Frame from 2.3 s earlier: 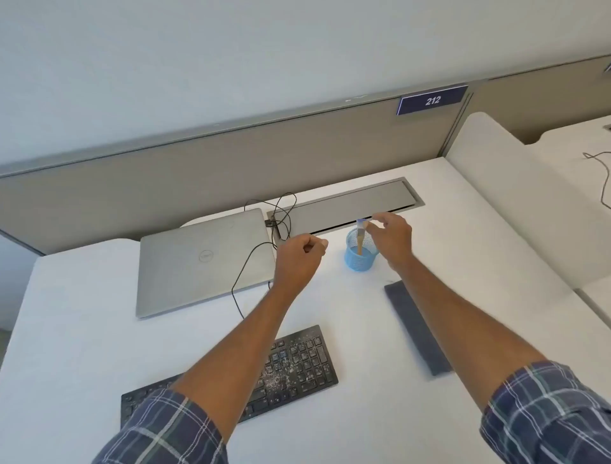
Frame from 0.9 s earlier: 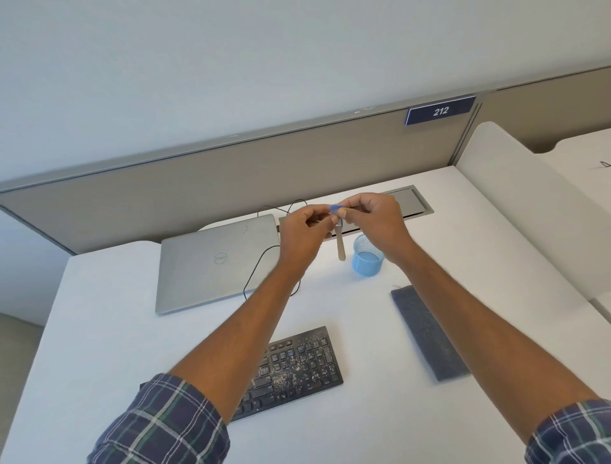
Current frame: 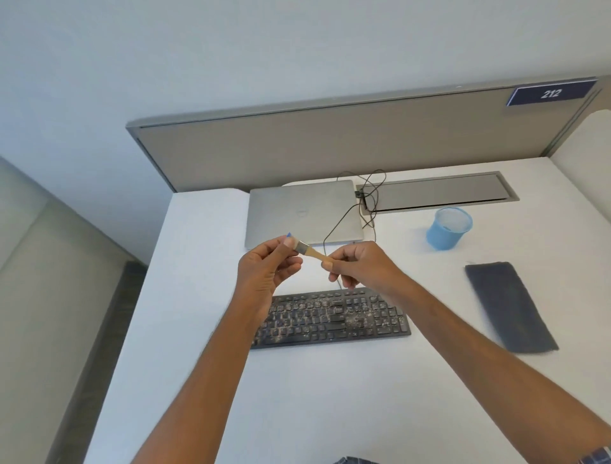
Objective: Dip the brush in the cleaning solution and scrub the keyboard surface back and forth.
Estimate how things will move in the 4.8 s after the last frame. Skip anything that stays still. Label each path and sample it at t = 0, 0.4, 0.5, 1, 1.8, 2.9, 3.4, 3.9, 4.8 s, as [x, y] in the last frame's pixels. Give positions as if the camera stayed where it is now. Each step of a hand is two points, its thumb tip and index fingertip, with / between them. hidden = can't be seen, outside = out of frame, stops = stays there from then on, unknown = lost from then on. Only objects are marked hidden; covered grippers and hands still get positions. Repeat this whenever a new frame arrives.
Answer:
small wooden-handled brush with blue bristles: [311, 253] [262, 277] [256, 283] [254, 285] [244, 292] [257, 290] [254, 291] [264, 287] [282, 289]
left hand: [287, 245]/[291, 246] [238, 279]/[245, 281] [235, 286]/[242, 288] [213, 298]/[212, 288] [214, 317]/[207, 294] [219, 320]/[206, 293] stops
right hand: [325, 265]/[327, 269] [281, 280]/[281, 280] [267, 284]/[268, 283] [251, 288]/[252, 287] [244, 292]/[239, 295] [256, 289]/[248, 292] [255, 290]/[249, 292] [264, 286]/[258, 286] [282, 288]/[278, 288]

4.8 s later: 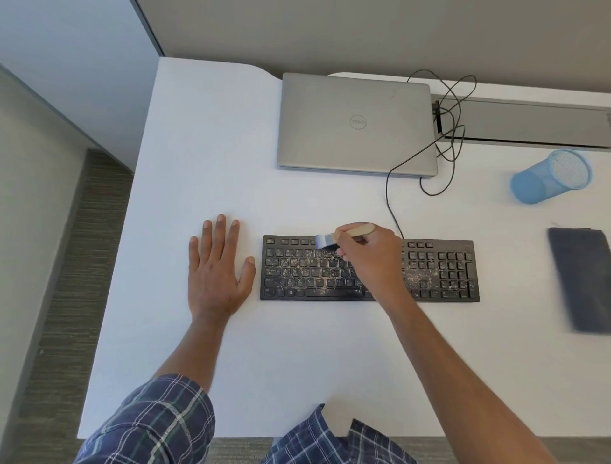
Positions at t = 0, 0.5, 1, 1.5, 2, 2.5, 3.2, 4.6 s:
small wooden-handled brush with blue bristles: [345, 235] [372, 235] [400, 243] [378, 237] [422, 238] [418, 241] [426, 240] [470, 242]
right hand: [344, 234]/[339, 234] [368, 234]/[364, 233] [397, 241]/[394, 243] [375, 235]/[371, 236] [416, 237]/[411, 237] [416, 240]/[413, 239] [425, 241]/[422, 239] [466, 242]/[457, 242]

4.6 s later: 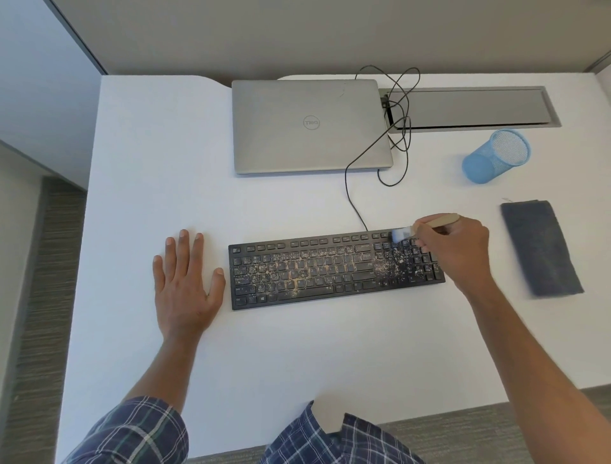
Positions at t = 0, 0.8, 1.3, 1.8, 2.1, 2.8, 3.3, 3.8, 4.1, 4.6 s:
small wooden-handled brush with blue bristles: [424, 227] [405, 217] [405, 228] [428, 223] [402, 228] [399, 233] [393, 222] [422, 217] [402, 232] [407, 229]
right hand: [421, 227]/[413, 229] [409, 218]/[396, 230] [402, 229]/[399, 227] [422, 220]/[416, 222] [399, 227]/[393, 230] [394, 233]/[390, 238] [393, 220]/[386, 223] [415, 218]/[409, 218] [400, 231]/[396, 232] [400, 228]/[396, 233]

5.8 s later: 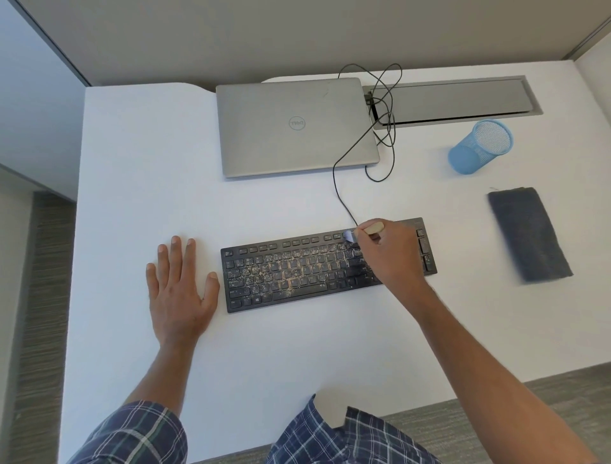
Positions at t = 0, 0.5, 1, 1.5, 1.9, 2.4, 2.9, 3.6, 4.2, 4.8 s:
small wooden-handled brush with blue bristles: [363, 232] [353, 226] [359, 218] [364, 224] [359, 234] [364, 221] [353, 214] [346, 219] [336, 225] [367, 223]
right hand: [363, 232]/[354, 240] [352, 225]/[343, 231] [359, 220]/[348, 229] [365, 225]/[356, 235] [361, 233]/[354, 243] [367, 223]/[358, 234] [353, 211]/[343, 219] [347, 220]/[339, 231] [334, 227]/[329, 231] [360, 224]/[357, 228]

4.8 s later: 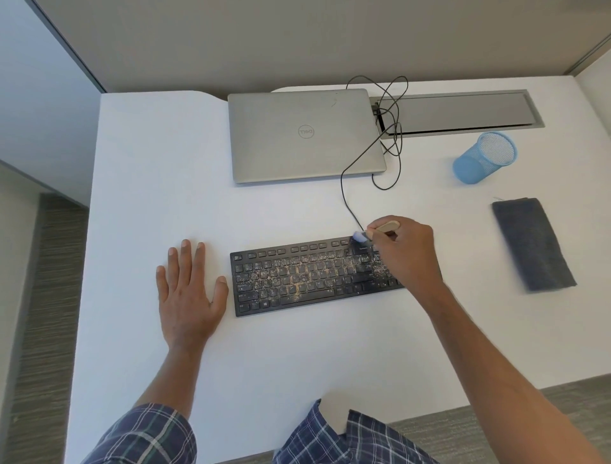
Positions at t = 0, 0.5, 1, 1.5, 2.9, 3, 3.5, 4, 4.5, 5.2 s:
small wooden-handled brush with blue bristles: [375, 231] [368, 235] [360, 233] [307, 250] [310, 246] [309, 237] [300, 249] [283, 237] [285, 234] [269, 235]
right hand: [369, 231]/[366, 235] [368, 233]/[362, 235] [361, 232]/[356, 237] [304, 247]/[301, 254] [309, 243]/[300, 252] [306, 234]/[298, 243] [301, 247]/[294, 260] [279, 237]/[271, 250] [283, 232]/[274, 245] [266, 235]/[258, 249]

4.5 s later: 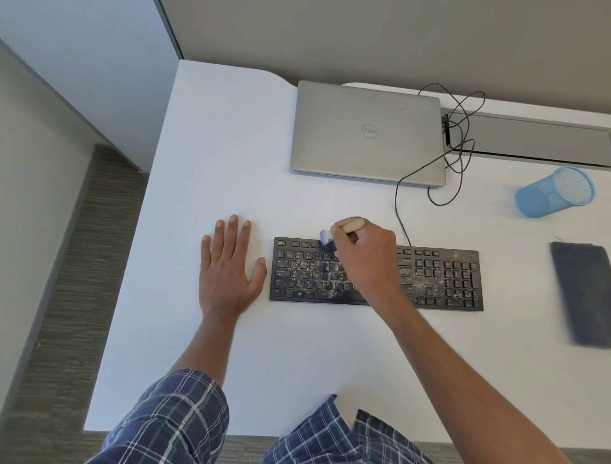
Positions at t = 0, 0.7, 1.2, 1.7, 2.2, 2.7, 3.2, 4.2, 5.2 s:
small wooden-handled brush with blue bristles: [342, 230] [323, 228] [314, 225] [308, 232] [303, 233] [292, 239] [282, 257] [282, 276] [300, 243]
left hand: [256, 259]/[241, 222] [256, 259]/[241, 222] [255, 259]/[240, 222] [257, 259]/[241, 222] [256, 259]/[240, 222] [250, 255]/[240, 222] [245, 252]/[239, 222] stops
right hand: [339, 227]/[329, 239] [320, 227]/[310, 239] [311, 222]/[302, 236] [305, 228]/[300, 244] [300, 231]/[294, 247] [291, 237]/[285, 251] [282, 255]/[277, 271] [279, 275]/[276, 288] [299, 245]/[295, 248]

